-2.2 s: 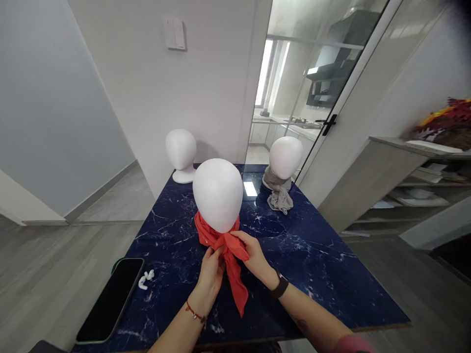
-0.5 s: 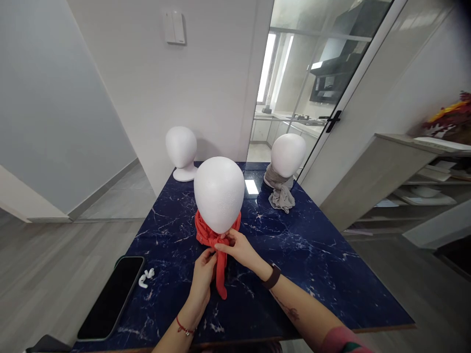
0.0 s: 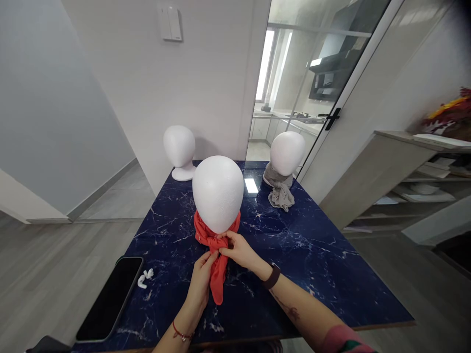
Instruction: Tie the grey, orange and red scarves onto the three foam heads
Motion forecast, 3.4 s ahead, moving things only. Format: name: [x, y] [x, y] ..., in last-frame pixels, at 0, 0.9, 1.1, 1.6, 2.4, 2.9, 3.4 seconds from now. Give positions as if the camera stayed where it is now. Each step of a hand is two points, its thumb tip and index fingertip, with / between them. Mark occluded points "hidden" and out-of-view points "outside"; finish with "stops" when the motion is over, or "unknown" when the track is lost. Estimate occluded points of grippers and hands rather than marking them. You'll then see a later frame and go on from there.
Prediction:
left hand: [219, 251]/[220, 255] [226, 261]/[225, 268] [206, 247]/[206, 251] [203, 234]/[201, 231] [205, 237]/[199, 219] [208, 239]/[198, 217] [203, 232]/[200, 216]
right hand: [221, 250]/[216, 239] [218, 252]/[222, 257] [224, 259]/[223, 256] [238, 221]/[240, 211] [234, 226]/[235, 211] [239, 223]/[239, 212] [237, 224]/[232, 216]

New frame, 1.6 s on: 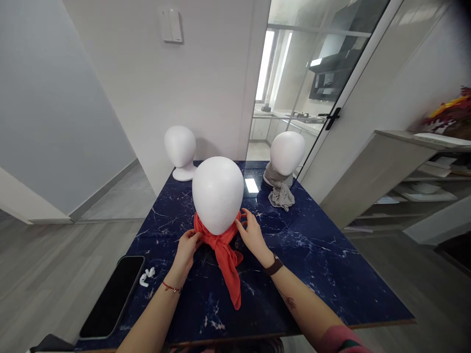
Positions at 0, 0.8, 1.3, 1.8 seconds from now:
left hand: [203, 233]/[201, 231] [205, 237]/[199, 219] stops

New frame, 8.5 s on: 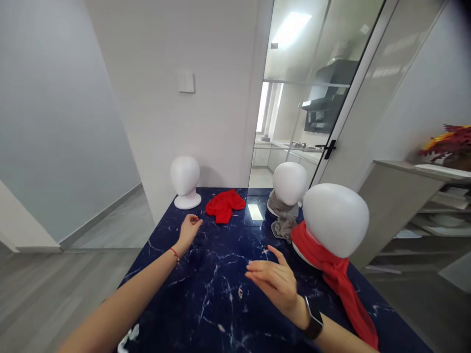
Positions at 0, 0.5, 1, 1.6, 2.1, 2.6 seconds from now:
white foam head: [185, 178] [185, 177] [185, 176] [202, 199] [212, 225] [211, 226]
red scarf: [224, 205] [224, 205] [224, 206] [248, 237] [263, 248] [285, 258]
right hand: [253, 276]/[254, 282] [221, 216]/[220, 219] [218, 222]/[222, 208] [259, 259]/[261, 251] [283, 258]/[277, 262] [320, 283]/[313, 269]

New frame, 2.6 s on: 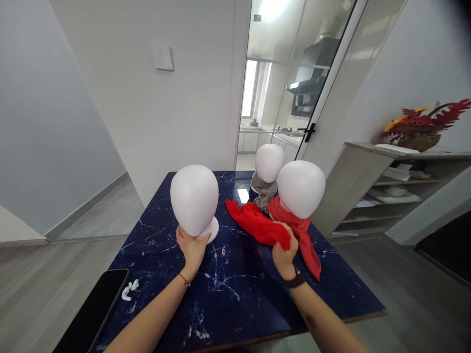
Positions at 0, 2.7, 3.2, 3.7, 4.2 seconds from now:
red scarf: [259, 224] [244, 283] [241, 329] [235, 280] [227, 274]
right hand: [280, 234]/[275, 226] [263, 284]/[254, 252] unknown

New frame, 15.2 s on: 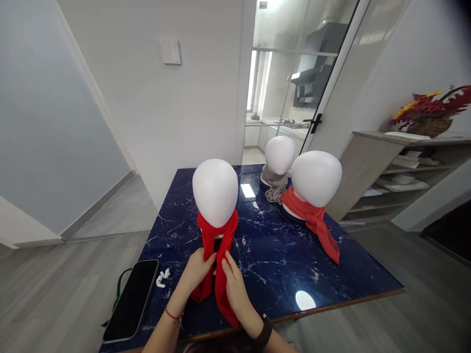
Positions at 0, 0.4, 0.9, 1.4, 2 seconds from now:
left hand: [218, 252]/[214, 255] [204, 253]/[213, 250] [209, 272]/[214, 266] [199, 263]/[200, 250] [217, 239]/[207, 225]
right hand: [223, 261]/[221, 249] [220, 261]/[223, 254] [214, 254]/[210, 255] [221, 252]/[216, 250] [221, 266]/[221, 247]

